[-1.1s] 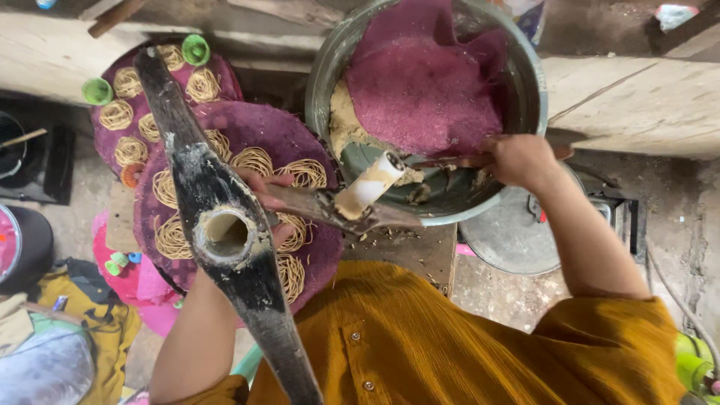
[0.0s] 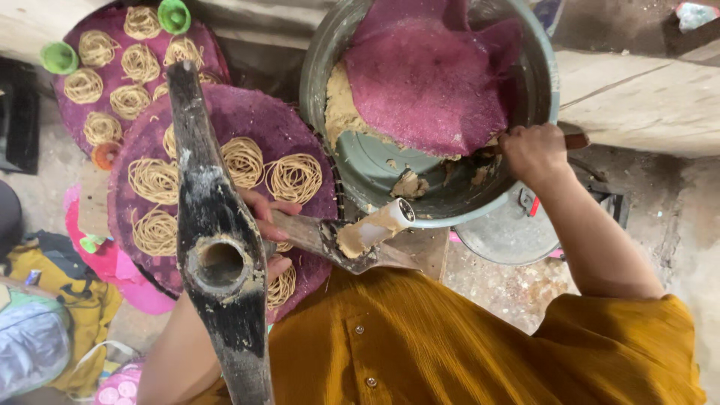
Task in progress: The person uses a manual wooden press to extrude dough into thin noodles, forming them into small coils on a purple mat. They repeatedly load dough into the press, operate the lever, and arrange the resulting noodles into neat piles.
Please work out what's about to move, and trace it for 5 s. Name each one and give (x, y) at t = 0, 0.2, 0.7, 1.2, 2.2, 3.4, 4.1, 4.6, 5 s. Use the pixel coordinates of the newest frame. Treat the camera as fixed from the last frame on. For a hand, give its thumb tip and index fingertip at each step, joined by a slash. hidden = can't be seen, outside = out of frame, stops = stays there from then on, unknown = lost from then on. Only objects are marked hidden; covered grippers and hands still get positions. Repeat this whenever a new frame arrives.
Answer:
black wooden press barrel with handles: (219, 266) (223, 265) (244, 263) (241, 272) (258, 269) (401, 187) (385, 160) (364, 149) (400, 157)
wooden plunger with white piston: (354, 244) (353, 245) (368, 254) (354, 255) (360, 255) (384, 240) (382, 222) (376, 218) (393, 228)
spatula with brown wooden handle: (523, 146) (522, 150) (512, 156) (487, 183) (475, 184) (583, 189) (598, 164) (622, 173) (520, 168)
lump of beige dough: (409, 186) (409, 186) (409, 186) (418, 189) (412, 193) outside (312, 349) (279, 339) (344, 331)
left hand: (293, 263)/(281, 240) (293, 266)/(275, 239) (307, 263)/(283, 234) (302, 267)/(279, 244) (295, 263)/(291, 220) (401, 200)/(395, 182) (389, 169)/(378, 150) (374, 163)/(366, 143) (403, 171)/(391, 160)
right hand: (513, 148)/(510, 146) (512, 148)/(508, 144) (495, 155)/(488, 147) (482, 185)/(486, 186) (463, 190)/(463, 182) (518, 228)/(494, 187) (541, 187)/(533, 148) (579, 183)/(595, 155) (467, 188)/(449, 173)

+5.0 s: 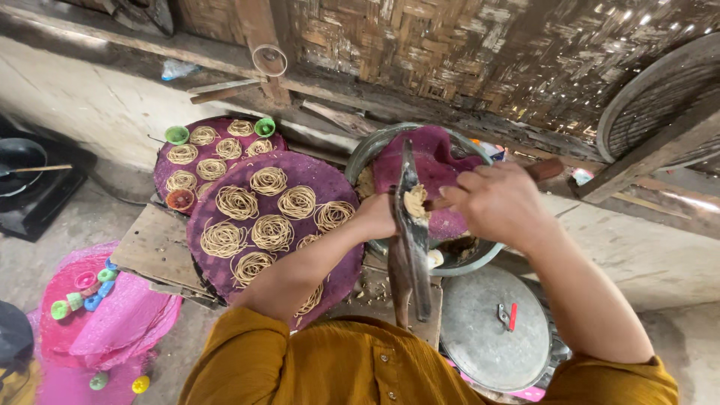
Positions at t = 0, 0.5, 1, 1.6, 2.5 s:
black wooden press barrel with handles: (413, 214) (404, 199) (397, 195) (362, 184) (350, 219)
wooden plunger with white piston: (404, 268) (411, 255) (415, 253) (396, 247) (412, 229)
spatula with brown wooden handle: (489, 188) (440, 202) (473, 226) (497, 232) hidden
lump of beige dough: (415, 202) (407, 184) (402, 185) (363, 175) hidden
left hand: (415, 221)/(406, 218) (399, 205)/(396, 188) (401, 190)/(398, 186) (381, 186)/(384, 172) (354, 242)/(343, 227)
right hand: (462, 202)/(452, 193) (464, 216)/(464, 200) (469, 226)/(477, 212) (486, 239)/(494, 225) (395, 270)/(426, 205)

